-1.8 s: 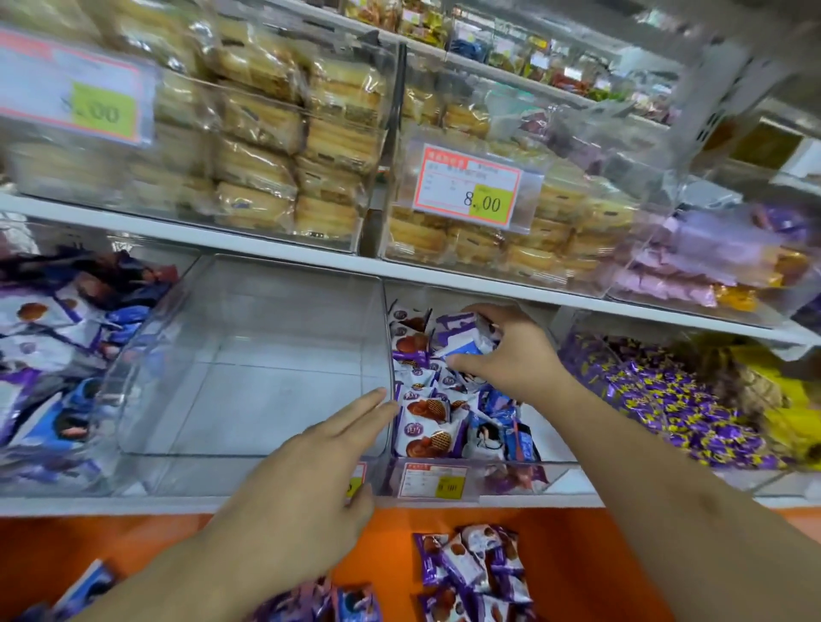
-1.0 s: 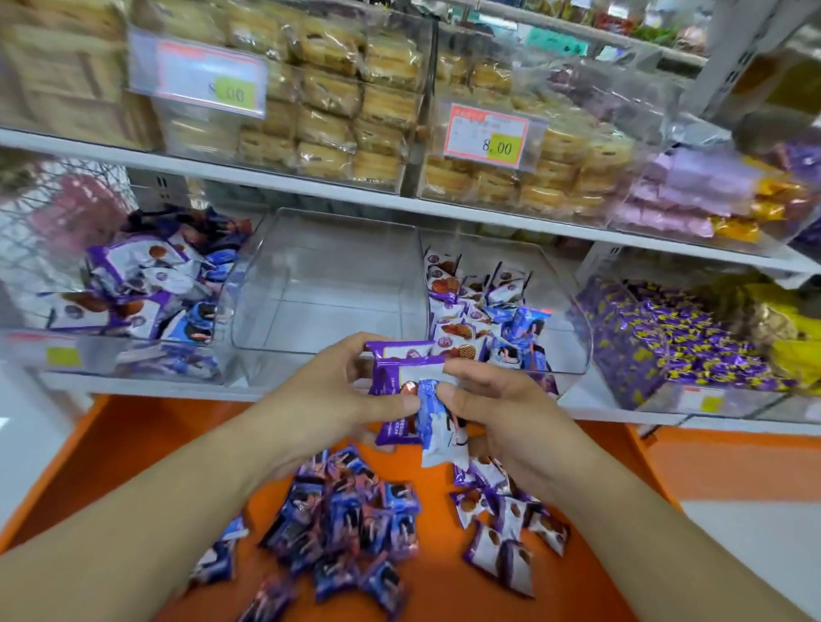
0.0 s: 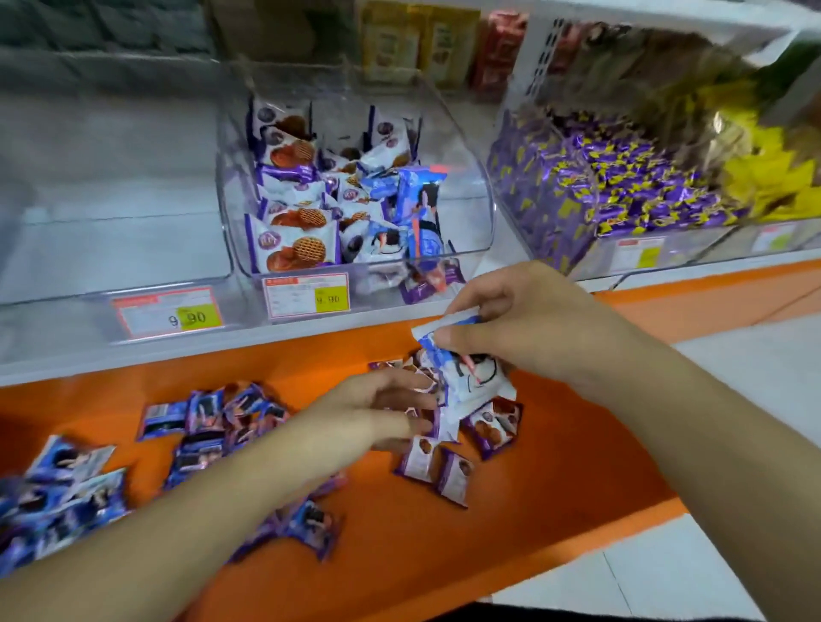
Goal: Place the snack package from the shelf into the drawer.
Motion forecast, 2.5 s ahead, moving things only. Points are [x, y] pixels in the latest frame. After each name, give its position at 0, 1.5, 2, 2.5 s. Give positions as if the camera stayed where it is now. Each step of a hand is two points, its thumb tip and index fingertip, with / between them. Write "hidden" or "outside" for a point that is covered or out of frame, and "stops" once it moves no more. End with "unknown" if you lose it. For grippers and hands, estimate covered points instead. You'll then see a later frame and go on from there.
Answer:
handful of purple and white snack packets: hidden hidden [274, 121] [285, 108]
left hand: [421, 428]/[429, 391] [158, 314]/[150, 183] unknown
right hand: [432, 335]/[447, 332] [243, 297]/[208, 292] [256, 153]/[273, 86] [279, 136]/[304, 98]

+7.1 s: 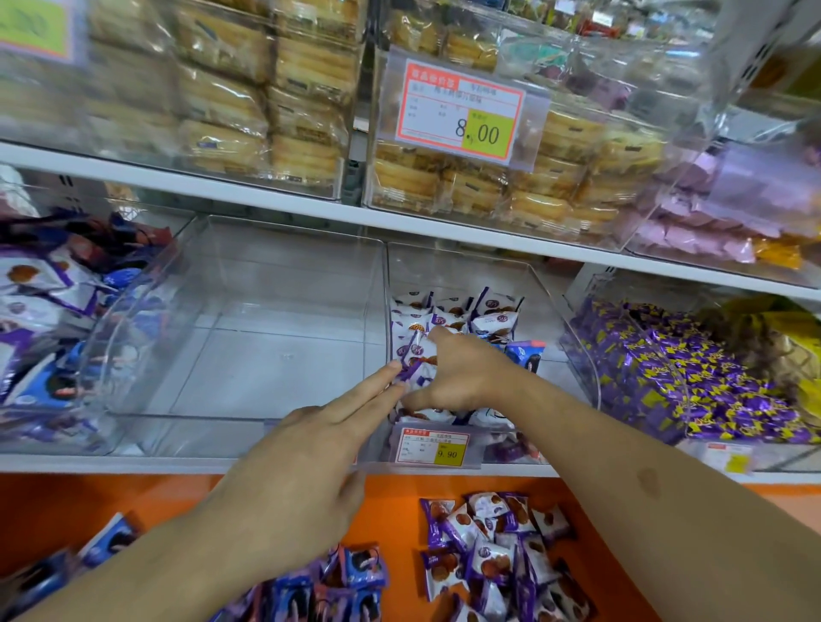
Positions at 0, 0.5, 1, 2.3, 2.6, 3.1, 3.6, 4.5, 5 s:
handful of purple and white snack packets: [418, 359] [418, 362] [435, 343] [515, 582] [509, 589] hidden hidden hidden hidden
purple and white snack packet: hidden hidden hidden outside outside [499, 616] hidden hidden hidden
right hand: [399, 405]/[426, 342] [409, 414]/[406, 336] [438, 377]/[434, 324] [519, 605]/[505, 561] [516, 589]/[507, 568] [560, 537]/[551, 513] [431, 371]/[434, 308] [414, 376]/[401, 302] [410, 379]/[398, 300]

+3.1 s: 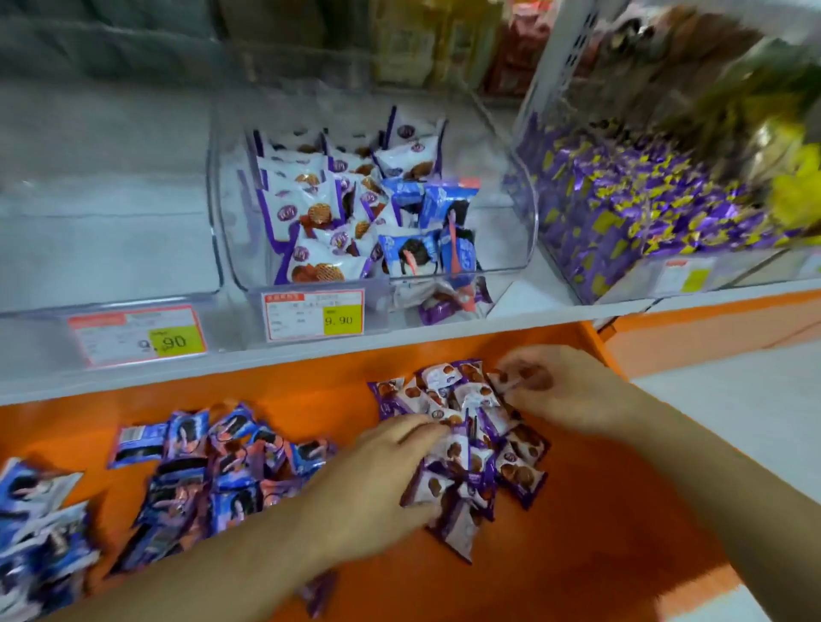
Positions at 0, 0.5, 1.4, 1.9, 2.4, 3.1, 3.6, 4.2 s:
stack of purple and white snack packets: [298, 192] [298, 192] [298, 189] [297, 195] [320, 106] [530, 412] [472, 451] [472, 451]
left hand: [452, 501]/[458, 409] [174, 216]/[195, 115] [173, 213]/[164, 82] [170, 220]/[148, 81] [190, 239]/[149, 78] [235, 363]/[288, 232] [230, 368]/[287, 259] [220, 339]/[248, 201]
right hand: [501, 393]/[492, 372] [289, 211]/[287, 120] [310, 243]/[278, 147] [303, 247]/[270, 143] [291, 145]/[331, 34] [516, 481]/[494, 375] [487, 408]/[503, 347] [435, 218]/[423, 151]

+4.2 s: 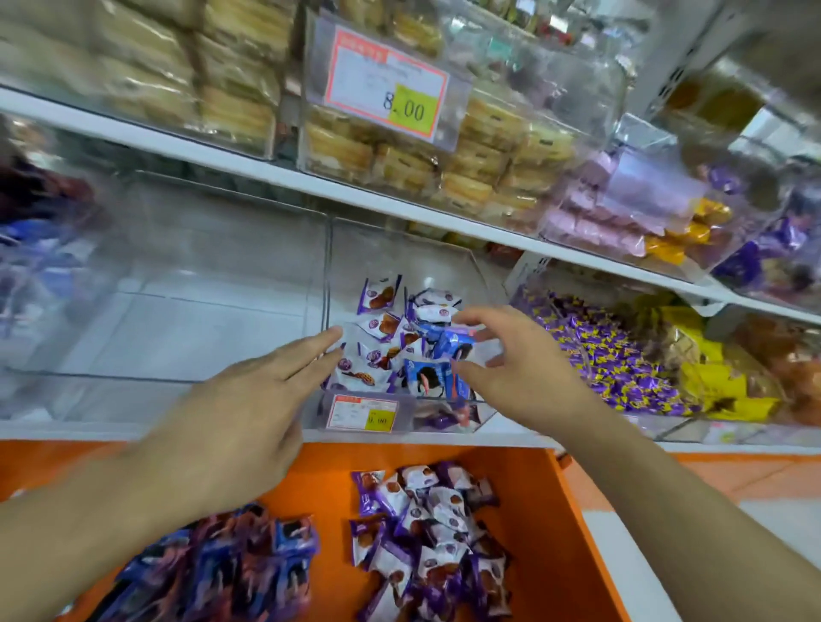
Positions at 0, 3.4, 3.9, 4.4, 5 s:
blue and pink cookie packet: [452, 344] [429, 349] [434, 339] [435, 310] [361, 422]
blue and white cookie packet: [427, 380] hidden hidden [391, 336] [221, 398]
right hand: [454, 362]/[452, 319] [429, 374]/[425, 324] [423, 355]/[433, 330] [425, 325]/[427, 307] [377, 394]/[373, 401]

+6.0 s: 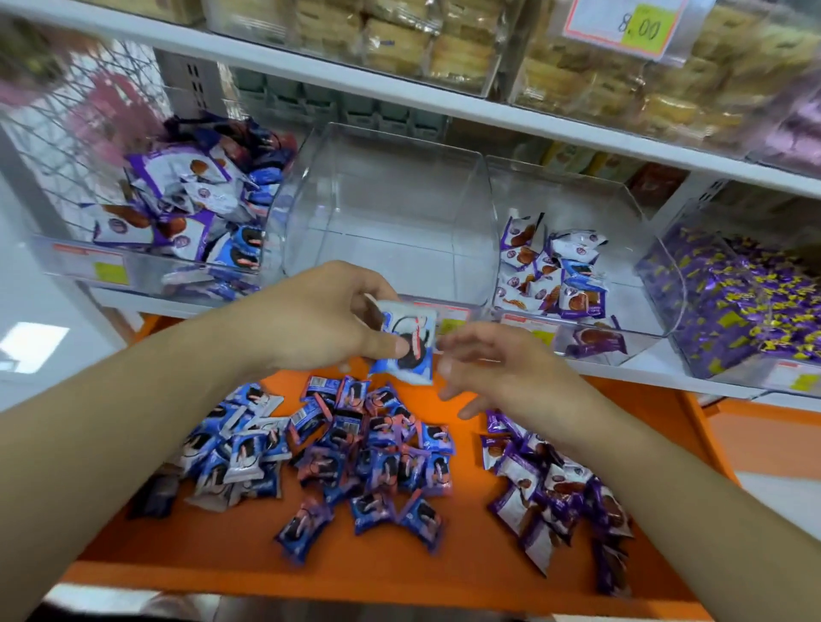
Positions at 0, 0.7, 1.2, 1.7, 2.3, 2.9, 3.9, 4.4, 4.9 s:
pile of blue and pink cookie packets: [372, 449] [363, 451] [373, 455] [385, 462] [385, 468] [396, 462] [389, 475] stops
purple and white biscuit packets: [577, 245] [577, 245] [577, 245] [577, 245] [577, 245] [577, 245] [577, 245] [562, 254] [604, 246]
blue and white cookie packet: [577, 272] [577, 272] [577, 272] [577, 272] [577, 272] [577, 272] [577, 272] [593, 270] [615, 268]
left hand: [403, 351]/[401, 329] [286, 480]/[312, 406] [325, 477]/[345, 400] [365, 443]/[347, 375] [290, 526]/[355, 445] [347, 513]/[363, 421] [510, 326]/[526, 242] [499, 326]/[511, 256] [499, 307]/[512, 223]
right hand: [444, 365]/[439, 348] [434, 469]/[425, 415] [408, 482]/[433, 415] [410, 470]/[433, 414] [422, 470]/[437, 408] [438, 476]/[436, 415] [549, 273]/[585, 204] [542, 279]/[553, 259] [584, 256]/[588, 233]

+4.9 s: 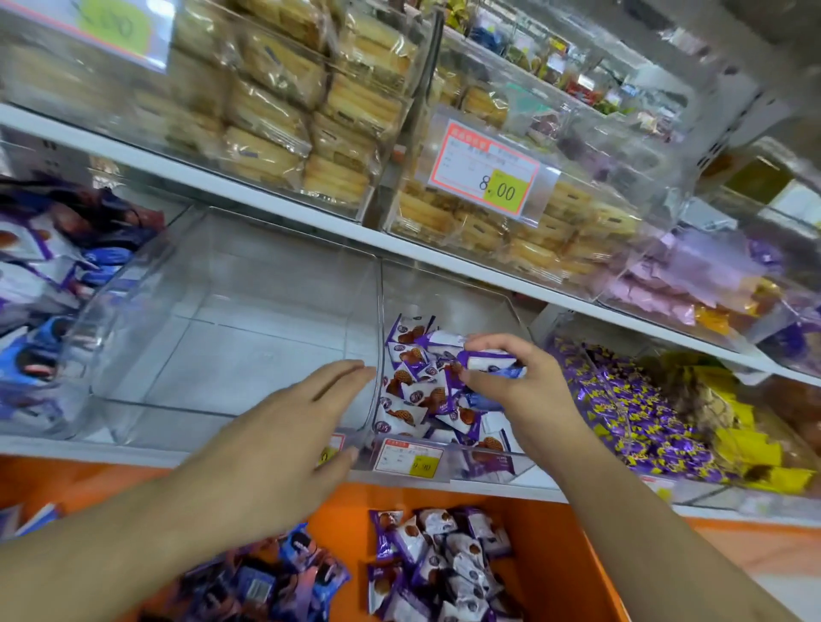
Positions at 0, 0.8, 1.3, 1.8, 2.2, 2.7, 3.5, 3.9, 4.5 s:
purple and white biscuit packets: [485, 363] [396, 544] [490, 560] hidden hidden hidden hidden hidden hidden
blue and white cookie packet: [494, 389] [481, 592] [557, 529] [358, 545] outside hidden hidden hidden hidden
left hand: [369, 442]/[386, 347] [415, 571]/[413, 528] [531, 583]/[494, 521] [355, 575]/[347, 560] [55, 432]/[67, 411] [231, 446]/[257, 407] [374, 461]/[419, 388] [376, 467]/[418, 390] [371, 467]/[416, 391]
right hand: [465, 376]/[468, 354] [456, 514]/[444, 504] [557, 503]/[544, 495] [359, 576]/[337, 544] [18, 611]/outside [310, 499]/[302, 506] [380, 399]/[396, 329] [380, 406]/[383, 367] [393, 390]/[415, 350]

